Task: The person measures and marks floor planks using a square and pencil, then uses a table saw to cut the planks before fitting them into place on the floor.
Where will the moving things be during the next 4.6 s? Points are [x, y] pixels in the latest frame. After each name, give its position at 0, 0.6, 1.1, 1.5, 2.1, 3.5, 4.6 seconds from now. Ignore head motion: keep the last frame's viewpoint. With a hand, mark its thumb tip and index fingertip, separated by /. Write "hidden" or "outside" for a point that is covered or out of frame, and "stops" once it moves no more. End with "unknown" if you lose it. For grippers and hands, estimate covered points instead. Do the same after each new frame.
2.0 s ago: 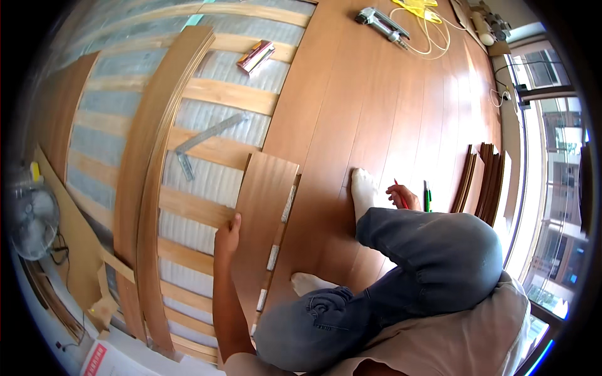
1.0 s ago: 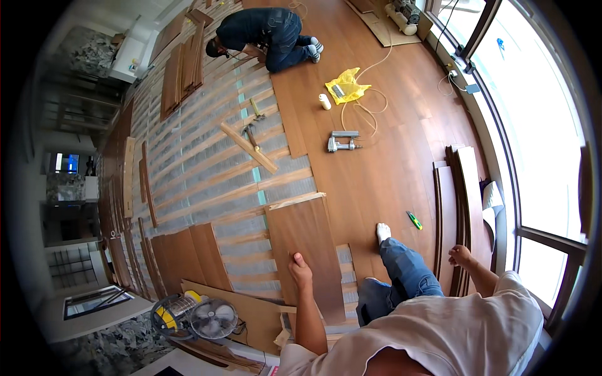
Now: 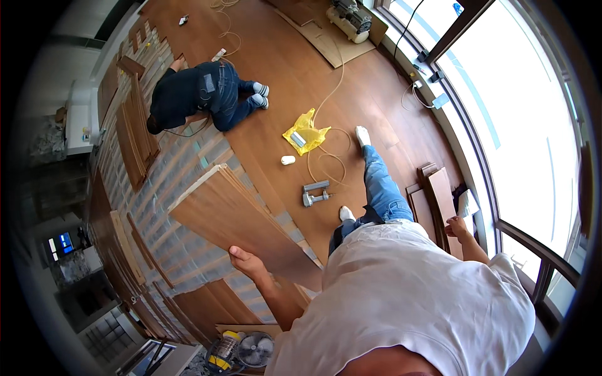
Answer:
short brown floor plank: [243, 226] [152, 94] [146, 12] outside outside outside outside
left hand: [230, 248]/[234, 238] [146, 87]/[149, 113] [152, 2]/[145, 22] outside/[142, 4] outside outside outside
right hand: [448, 218]/[447, 220] [398, 26]/[397, 30] [368, 19]/[368, 22] outside/[344, 1] outside outside outside

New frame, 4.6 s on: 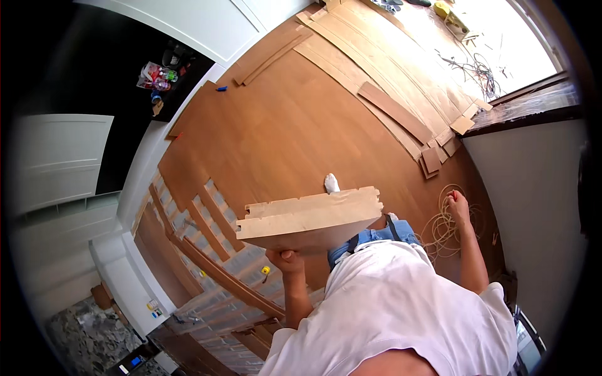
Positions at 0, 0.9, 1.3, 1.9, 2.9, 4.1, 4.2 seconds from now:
short brown floor plank: [309, 235] [241, 46] outside outside outside [413, 6] [414, 6]
red pencil: hidden [410, 173] [430, 89] [423, 103] hidden hidden hidden
left hand: [284, 253]/[288, 228] [233, 41]/[229, 57] outside outside outside [411, 6]/[407, 1] [412, 7]/[408, 1]
right hand: [451, 195]/[450, 195] [401, 174]/[398, 177] [429, 87]/[426, 88] [416, 99]/[413, 99] [501, 41]/[500, 47] [489, 40]/[488, 43] [489, 40]/[488, 43]

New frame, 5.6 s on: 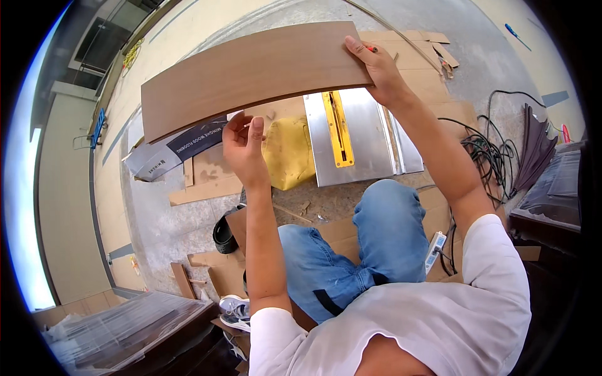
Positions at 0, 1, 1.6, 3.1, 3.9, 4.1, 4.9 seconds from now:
short brown floor plank: [256, 70] [285, 96] [285, 98] [289, 105] [291, 116] [292, 119] [285, 133]
red pencil: [371, 49] [349, 69] [351, 71] [354, 81] [358, 92] [358, 95] [360, 106]
left hand: [254, 118]/[247, 114] [295, 101]/[291, 101] [296, 104]/[292, 104] [297, 113]/[293, 111] [299, 125]/[294, 123] [298, 129]/[294, 127] [300, 140]/[296, 138]
right hand: [350, 39]/[338, 48] [343, 72]/[341, 63] [346, 74]/[343, 65] [352, 86]/[347, 77] [354, 96]/[350, 88] [354, 101]/[351, 92] [357, 111]/[354, 101]

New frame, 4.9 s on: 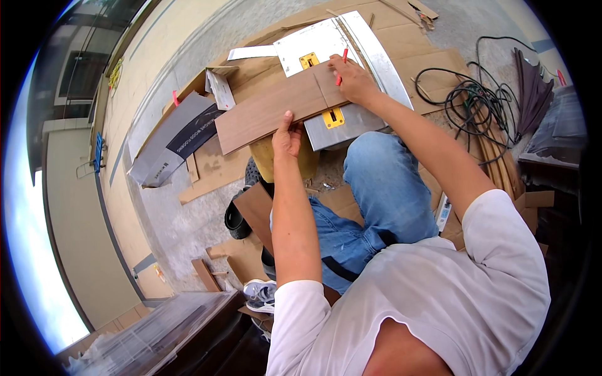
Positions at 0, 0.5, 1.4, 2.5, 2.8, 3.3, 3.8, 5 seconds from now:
short brown floor plank: [273, 108] [274, 113] [258, 114] [231, 67] [238, 63] [240, 67] [244, 85] [200, 235]
red pencil: [341, 67] [345, 71] [389, 55] [270, 56] [277, 56] [279, 61] [284, 78] [277, 153]
small plank offcut: [331, 85] [332, 88] [384, 53] [400, 18] stops
left hand: [289, 112]/[286, 111] [292, 117]/[286, 116] [278, 119]/[270, 114] [235, 72]/[224, 67] [245, 67]/[230, 61] [248, 76]/[230, 66] [254, 95]/[237, 83] [215, 254]/[210, 252]
right hand: [339, 73]/[334, 64] [342, 77]/[335, 66] [373, 65]/[371, 51] [261, 73]/[258, 57] [270, 68]/[265, 52] [272, 78]/[271, 58] [277, 96]/[277, 75] [271, 168]/[261, 157]

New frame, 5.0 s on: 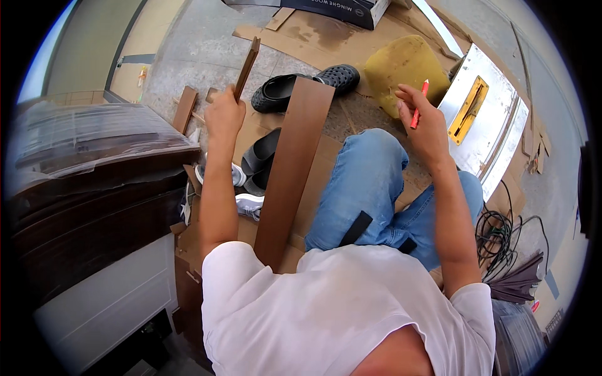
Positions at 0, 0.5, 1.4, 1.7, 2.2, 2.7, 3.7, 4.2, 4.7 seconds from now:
short brown floor plank: [246, 70] [251, 161] hidden hidden hidden [264, 152] stops
long brown floor plank: [293, 169] [293, 169] [300, 107] [459, 39] [552, 89] [399, 8] [411, 19] stops
red pencil: [420, 103] [411, 115] [370, 109] [459, 62] [435, 56] [418, 53] [464, 58] stops
left hand: [238, 99]/[232, 93] [260, 155]/[254, 150] [270, 114]/[286, 120] outside/[381, 6] [368, 35]/[375, 42] outside [343, 4]/[345, 2] stops
right hand: [402, 105]/[403, 87] [396, 118]/[395, 101] [353, 106]/[348, 103] [439, 35]/[407, 39] [488, 54]/[478, 41] [397, 54]/[402, 40] [454, 61]/[461, 51] stops

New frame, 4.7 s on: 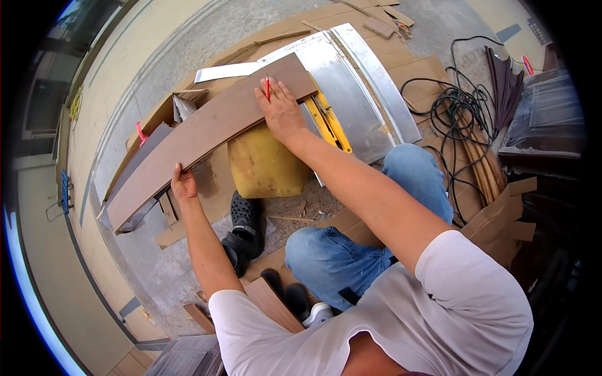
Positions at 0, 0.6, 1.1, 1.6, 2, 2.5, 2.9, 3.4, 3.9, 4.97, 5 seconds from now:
long brown floor plank: [212, 127] [213, 129] [214, 133] [219, 136] [219, 140] [223, 145] [223, 149] [227, 155] [228, 160] [231, 169] [230, 169]
red pencil: [267, 88] [270, 93] [272, 98] [277, 104] [277, 110] [281, 118] [279, 121] [280, 127] [284, 134] [290, 143] [291, 145]
left hand: [177, 166]/[175, 161] [178, 167]/[176, 163] [180, 171]/[178, 167] [183, 175]/[181, 171] [184, 180]/[182, 176] [186, 185]/[185, 179] [186, 189]/[185, 182] [187, 194]/[185, 186] [188, 199]/[186, 191] [189, 209]/[189, 202] [189, 210]/[188, 203]
right hand: [268, 104]/[260, 88] [269, 108]/[263, 92] [273, 113]/[265, 96] [276, 120]/[268, 103] [278, 125]/[270, 108] [281, 133]/[274, 115] [280, 138]/[275, 119] [282, 144]/[277, 124] [285, 150]/[280, 131] [288, 160]/[283, 140] [288, 162]/[283, 141]

